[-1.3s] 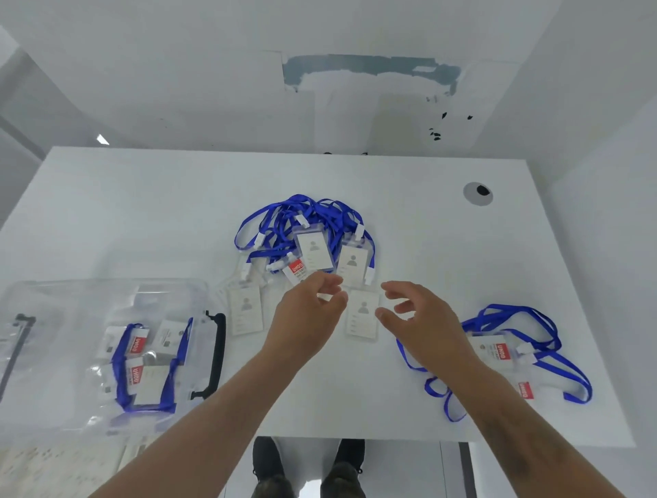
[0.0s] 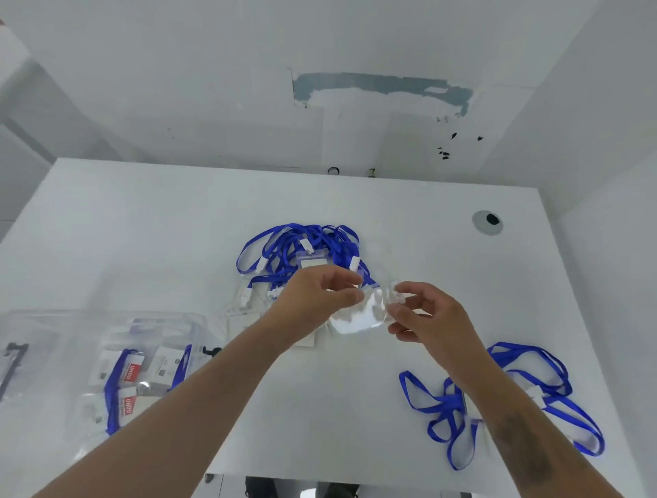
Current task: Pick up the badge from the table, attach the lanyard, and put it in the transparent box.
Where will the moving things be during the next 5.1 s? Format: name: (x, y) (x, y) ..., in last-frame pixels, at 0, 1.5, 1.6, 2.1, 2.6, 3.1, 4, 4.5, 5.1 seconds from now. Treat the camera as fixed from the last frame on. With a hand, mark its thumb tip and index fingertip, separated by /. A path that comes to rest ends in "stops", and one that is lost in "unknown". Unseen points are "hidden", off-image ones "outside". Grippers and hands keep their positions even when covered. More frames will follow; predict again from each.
clear badge holder with blue lanyard: (361, 311) (360, 263) (357, 247) (335, 274) (342, 252) (374, 302) (147, 377) (143, 371) (166, 367)
left hand: (362, 292)/(364, 281) (327, 273)/(334, 271) (325, 263)/(329, 262) (312, 277)/(311, 279) (326, 267)/(326, 264) (349, 308)/(351, 314) (110, 360)/(117, 357) (110, 397)/(113, 402) (124, 317)/(121, 333)
right hand: (390, 304)/(392, 288) (392, 189)/(393, 213) (397, 239)/(392, 257) (354, 249)/(347, 255) (351, 317)/(358, 343) (387, 269)/(400, 265) (154, 355)/(154, 350) (170, 381)/(168, 382) (132, 339)/(142, 328)

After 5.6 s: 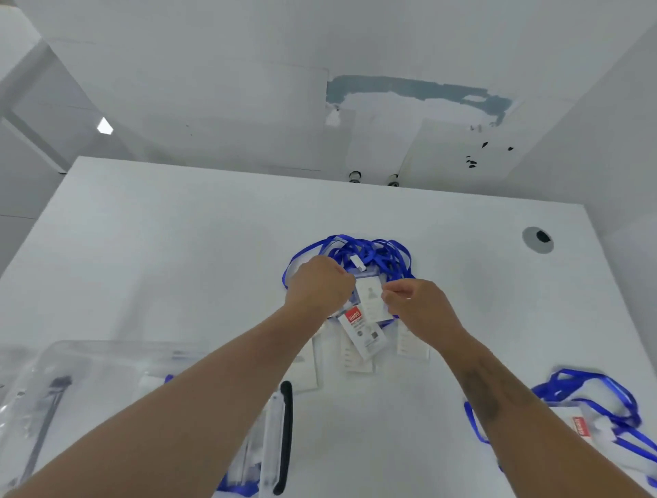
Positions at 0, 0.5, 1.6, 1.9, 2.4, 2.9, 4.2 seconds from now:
clear badge holder with blue lanyard: (371, 297) (365, 295) (346, 227) (345, 238) (362, 234) (342, 326) (190, 408)
left hand: (343, 279)/(345, 289) (355, 279)/(360, 278) (322, 222)/(328, 220) (324, 223)/(335, 224) (333, 232)/(341, 226) (314, 302)/(326, 295) (156, 392)/(165, 398)
right hand: (385, 293)/(381, 287) (382, 290)/(388, 274) (365, 287)/(345, 292) (357, 269)/(360, 283) (383, 264)/(374, 285) (353, 268)/(353, 267) (217, 385)/(206, 378)

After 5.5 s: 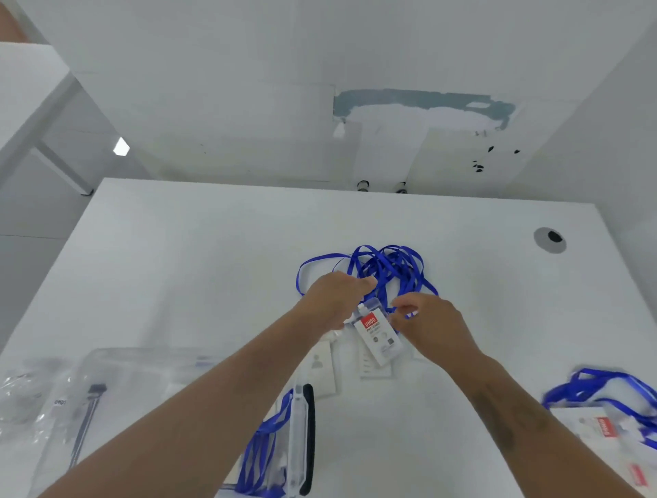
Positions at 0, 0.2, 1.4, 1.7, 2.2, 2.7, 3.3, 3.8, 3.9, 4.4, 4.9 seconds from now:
red-label badge with blue lanyard: (378, 335) (379, 332) (377, 275) (353, 267) (365, 307) (337, 309) (310, 298) (234, 394) (220, 414) (208, 410) (198, 403)
left hand: (373, 277)/(365, 294) (374, 311)/(359, 292) (362, 268)/(370, 259) (334, 253)/(345, 249) (348, 290)/(358, 284) (332, 289)/(343, 290) (289, 285)/(293, 279) (212, 380)/(218, 373) (190, 399)/(196, 389) (159, 404)/(148, 365) (248, 346)/(260, 340)
right hand: (390, 314)/(392, 303) (379, 315)/(385, 294) (379, 289)/(384, 266) (353, 318)/(366, 338) (381, 263)/(376, 265) (365, 307)/(346, 311) (332, 354)/(311, 347) (223, 379)/(234, 374) (200, 399)/(206, 387) (194, 392)/(192, 391) (301, 359)/(300, 354)

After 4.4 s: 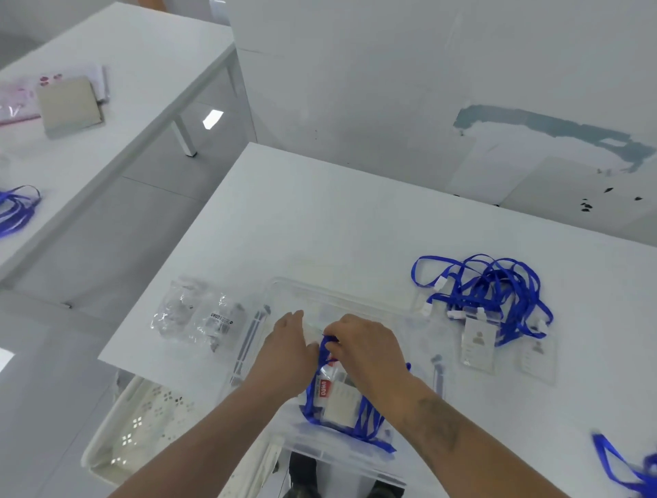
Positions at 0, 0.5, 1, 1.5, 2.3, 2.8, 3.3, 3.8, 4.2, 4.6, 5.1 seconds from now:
clear badge holder with blue lanyard: (478, 342) (478, 342) (478, 342) (508, 318) (558, 224) (566, 295) (522, 254) (511, 257) (436, 294) (343, 361) (326, 373)
left hand: (313, 337)/(299, 304) (437, 304)/(449, 300) (481, 316)/(472, 319) (500, 309)/(492, 309) (540, 221)/(543, 221) (524, 272)/(529, 275) (489, 246)/(496, 244) (497, 255)/(496, 252) (413, 282)/(414, 278) (326, 343)/(328, 341) (330, 325)/(340, 315)
right hand: (335, 338)/(329, 337) (476, 328)/(472, 324) (514, 332)/(512, 327) (527, 322)/(522, 329) (537, 288)/(524, 283) (597, 245)/(599, 251) (527, 299)/(510, 312) (546, 276)/(542, 297) (469, 293)/(464, 298) (360, 360)/(359, 341) (319, 386)/(332, 387)

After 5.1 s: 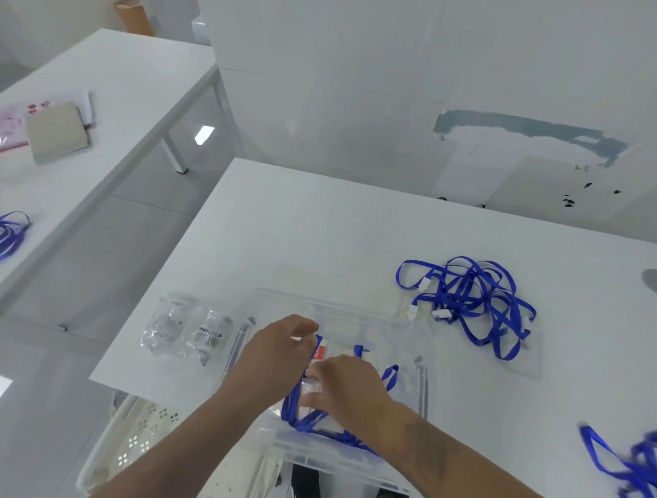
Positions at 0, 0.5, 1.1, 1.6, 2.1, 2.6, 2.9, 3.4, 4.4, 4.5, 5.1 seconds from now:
clear badge holder with blue lanyard: (525, 353) (525, 353) (521, 356) (515, 348) (527, 306) (525, 256) (516, 270) (495, 239) (416, 312) (405, 329) (339, 400)
left hand: (311, 332)/(322, 322) (430, 308)/(445, 308) (540, 370)/(533, 369) (536, 343)/(508, 325) (548, 297)/(545, 296) (538, 257)/(536, 256) (526, 263)/(517, 270) (502, 243)/(493, 242) (409, 307)/(407, 303) (396, 324)/(392, 320) (318, 380)/(314, 394)
right hand: (305, 393)/(318, 393) (451, 343)/(448, 345) (543, 342)/(544, 318) (560, 339)/(555, 341) (591, 328)/(602, 300) (568, 307)/(585, 330) (596, 262)/(577, 267) (540, 290)/(521, 317) (467, 302)/(465, 309) (435, 313)/(441, 310) (357, 384)/(354, 376)

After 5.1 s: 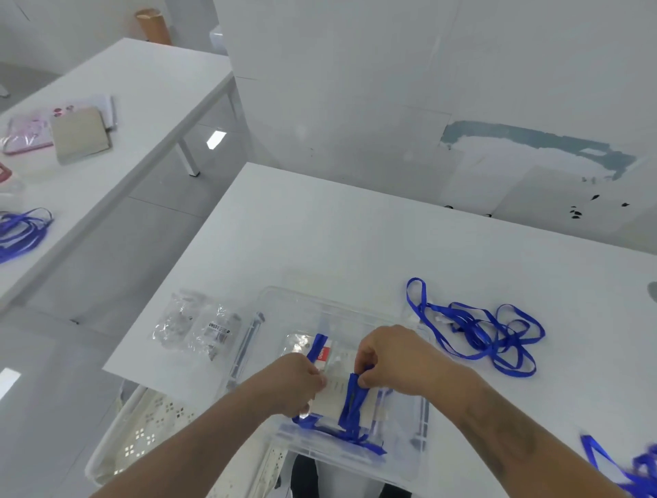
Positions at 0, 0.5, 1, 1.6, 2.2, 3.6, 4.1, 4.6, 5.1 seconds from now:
clear badge holder with blue lanyard: (421, 356) (421, 356) (421, 356) (421, 356) (486, 250) (512, 243) (538, 249) (471, 284) (353, 333)
left hand: (322, 377)/(318, 390) (358, 351)/(344, 366) (425, 282)/(417, 290) (406, 315)/(401, 319) (463, 249)/(463, 249) (478, 243)/(476, 243) (508, 251)/(506, 248) (442, 279)/(438, 278) (327, 320)/(331, 323)
right hand: (359, 381)/(357, 374) (382, 355)/(371, 340) (456, 335)/(452, 342) (425, 341)/(431, 318) (509, 267)/(507, 269) (512, 275)/(514, 300) (533, 282)/(542, 285) (490, 277)/(489, 278) (373, 305)/(358, 306)

